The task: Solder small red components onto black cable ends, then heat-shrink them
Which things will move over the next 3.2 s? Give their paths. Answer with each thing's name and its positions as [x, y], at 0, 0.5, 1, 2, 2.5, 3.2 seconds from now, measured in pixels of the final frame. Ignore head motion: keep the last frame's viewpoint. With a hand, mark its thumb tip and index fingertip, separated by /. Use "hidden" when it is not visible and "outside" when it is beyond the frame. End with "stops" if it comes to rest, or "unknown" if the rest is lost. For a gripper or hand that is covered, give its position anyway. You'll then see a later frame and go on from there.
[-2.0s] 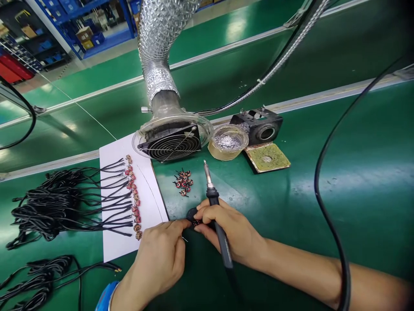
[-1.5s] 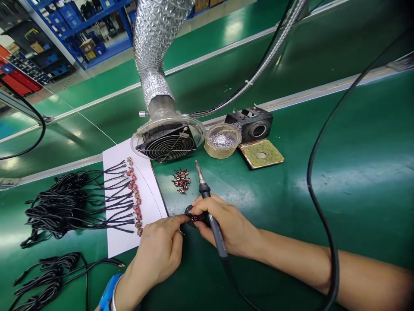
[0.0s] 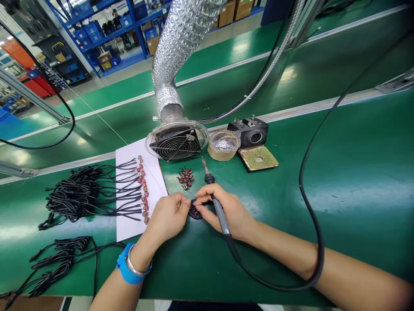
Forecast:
grey and black soldering iron: [218, 207] [222, 221] [213, 225] [217, 211] [214, 216] [212, 212]
left hand: [188, 200]/[186, 212] [192, 212]/[191, 221] [190, 212]/[189, 221] [196, 204]/[191, 203] [185, 200]/[185, 207] [181, 206]/[181, 211]
right hand: [204, 207]/[199, 197] [208, 213]/[197, 209] [206, 218]/[190, 214] [207, 206]/[202, 200] [204, 207]/[194, 204] [205, 213]/[196, 202]

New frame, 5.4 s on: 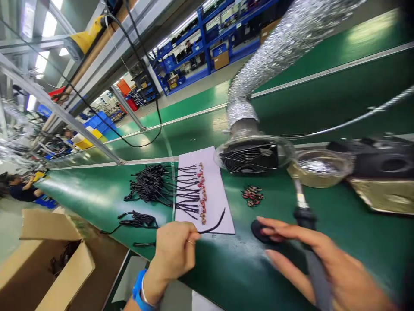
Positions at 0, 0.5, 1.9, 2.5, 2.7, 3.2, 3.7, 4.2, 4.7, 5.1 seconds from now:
grey and black soldering iron: hidden [307, 241] [304, 243] [309, 247] [310, 245] [304, 249] [301, 251] [313, 254] [297, 252] [413, 280]
coiled black cable: [171, 242] [179, 233] [186, 230] [185, 231] [185, 231] [183, 233] [182, 233] [183, 232] [183, 232] [178, 233]
thin silver solder wire: [169, 151] [190, 137] [189, 141] [201, 139] [195, 142] [198, 142] [199, 142] [185, 146] [188, 145] [193, 146]
left hand: [187, 234]/[191, 238] [218, 238]/[219, 244] [259, 226]/[256, 237] [261, 220]/[257, 231] [268, 230]/[256, 235] [271, 236]/[256, 243] [265, 245]/[264, 250] [262, 231]/[255, 241] [253, 232]/[252, 235] [252, 221]/[252, 224]

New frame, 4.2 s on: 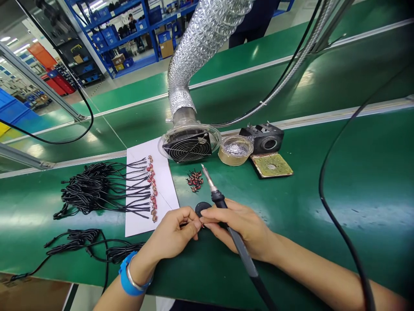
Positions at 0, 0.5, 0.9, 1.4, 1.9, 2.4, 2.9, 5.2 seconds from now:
grey and black soldering iron: [234, 233] [225, 235] [284, 237] [272, 221] [271, 223] [274, 232] [277, 234] [221, 231]
coiled black cable: [126, 252] [125, 253] [123, 253] [126, 249] [126, 247] [126, 246] [126, 248] [119, 261]
thin silver solder wire: [124, 145] [128, 143] [134, 143] [138, 147] [140, 148] [140, 147] [140, 147] [131, 137]
left hand: [201, 220]/[197, 230] [196, 222]/[195, 225] [194, 211]/[195, 213] [194, 210]/[196, 213] [195, 210]/[197, 213] [195, 210]/[197, 213] [195, 211]/[196, 214] [204, 224]/[205, 231]
right hand: [212, 221]/[201, 217] [214, 221]/[198, 219] [251, 223]/[238, 201] [240, 212]/[234, 209] [239, 214]/[233, 210] [239, 221]/[233, 216] [241, 222]/[235, 217] [210, 223]/[198, 220]

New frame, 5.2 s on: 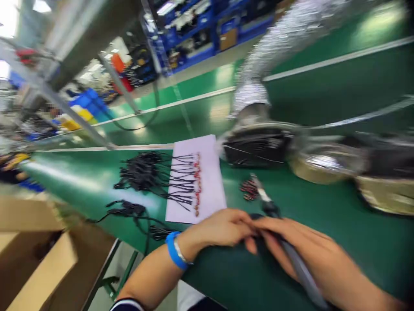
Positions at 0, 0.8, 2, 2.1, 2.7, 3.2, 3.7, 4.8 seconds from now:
grey and black soldering iron: [291, 251] outside outside outside [397, 276] [296, 232] [296, 241] [347, 247]
black round holder disc: [257, 222] [263, 220] [263, 220] [263, 220] [263, 220] [260, 219] [261, 221] [268, 220]
coiled black cable: [162, 233] [174, 229] [177, 228] [178, 227] [177, 227] [176, 227] [179, 228] [182, 231]
thin silver solder wire: [189, 125] [187, 137] [191, 137] stops
left hand: [260, 235]/[260, 243] [256, 225]/[251, 230] [256, 225]/[251, 230] [256, 225]/[251, 230] [254, 219]/[252, 227] [253, 215]/[248, 225] [260, 219]/[253, 231] [273, 218]/[258, 222]
right hand: [273, 236]/[256, 227] [368, 272]/[348, 256] [376, 279]/[352, 264] [378, 279]/[353, 264] [331, 237]/[315, 218] [277, 221]/[265, 211] [276, 225]/[263, 219] [315, 226]/[296, 213]

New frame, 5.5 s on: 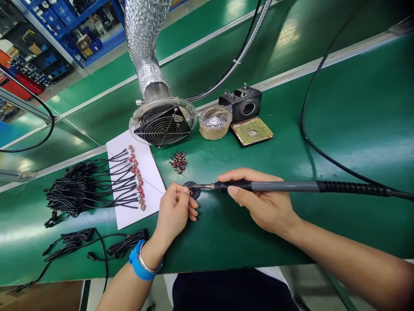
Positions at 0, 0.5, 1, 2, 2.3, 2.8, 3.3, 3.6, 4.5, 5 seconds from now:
grey and black soldering iron: [259, 187] [256, 190] [261, 189] [217, 196] [205, 198] [223, 193] [224, 205] [226, 213] [225, 202] [225, 197]
small red component: [191, 192] [191, 192] [191, 192] [189, 193] [187, 194] [200, 204] [205, 209] [208, 214] [210, 211] [210, 205]
thin silver solder wire: [102, 147] [104, 148] [104, 147] [102, 143] [101, 140] [115, 125] [122, 120] [124, 119] [119, 124] [118, 121]
left hand: [191, 185]/[188, 196] [192, 186]/[188, 197] [191, 186]/[188, 197] [184, 191]/[185, 200] [188, 198]/[186, 204] [192, 209]/[196, 207] [194, 216]/[200, 217] [195, 220]/[202, 220] [194, 218]/[200, 214] [193, 217]/[197, 214]
right hand: [229, 185]/[220, 182] [228, 189]/[219, 186] [230, 186]/[222, 184] [204, 193]/[200, 189] [197, 193]/[192, 193] [205, 205]/[203, 192] [211, 210]/[201, 203] [213, 212]/[200, 209] [213, 218]/[197, 200] [204, 212]/[195, 193]

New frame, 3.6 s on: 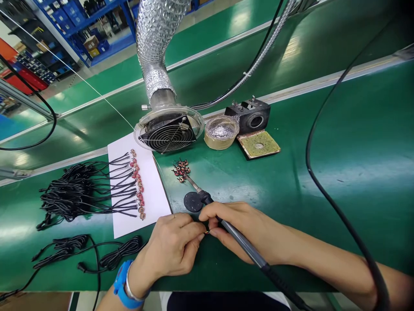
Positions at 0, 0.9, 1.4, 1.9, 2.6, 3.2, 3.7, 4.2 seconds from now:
grey and black soldering iron: [232, 230] [231, 218] [231, 213] [234, 212] [236, 218] [249, 229] [231, 227] [216, 226]
small red component: [212, 229] [215, 227] [215, 220] [218, 220] [217, 220] [223, 225] hidden hidden
coiled black cable: [121, 253] [120, 254] [118, 256] [118, 256] [119, 256] [115, 260] [122, 273] [64, 270]
thin silver solder wire: [129, 124] [124, 128] [123, 125] [120, 130] [120, 129] [110, 123] [70, 137] [18, 184]
left hand: [198, 234]/[205, 234] [197, 232]/[204, 229] [196, 231]/[201, 228] [198, 229]/[202, 226] [197, 229]/[203, 228] [200, 234]/[204, 233] [150, 269]/[144, 252] [47, 282]/[51, 270]
right hand: [217, 228]/[204, 224] [218, 235]/[202, 214] [208, 227]/[199, 206] [212, 224]/[202, 200] [214, 225]/[203, 207] [217, 227]/[212, 221] unknown

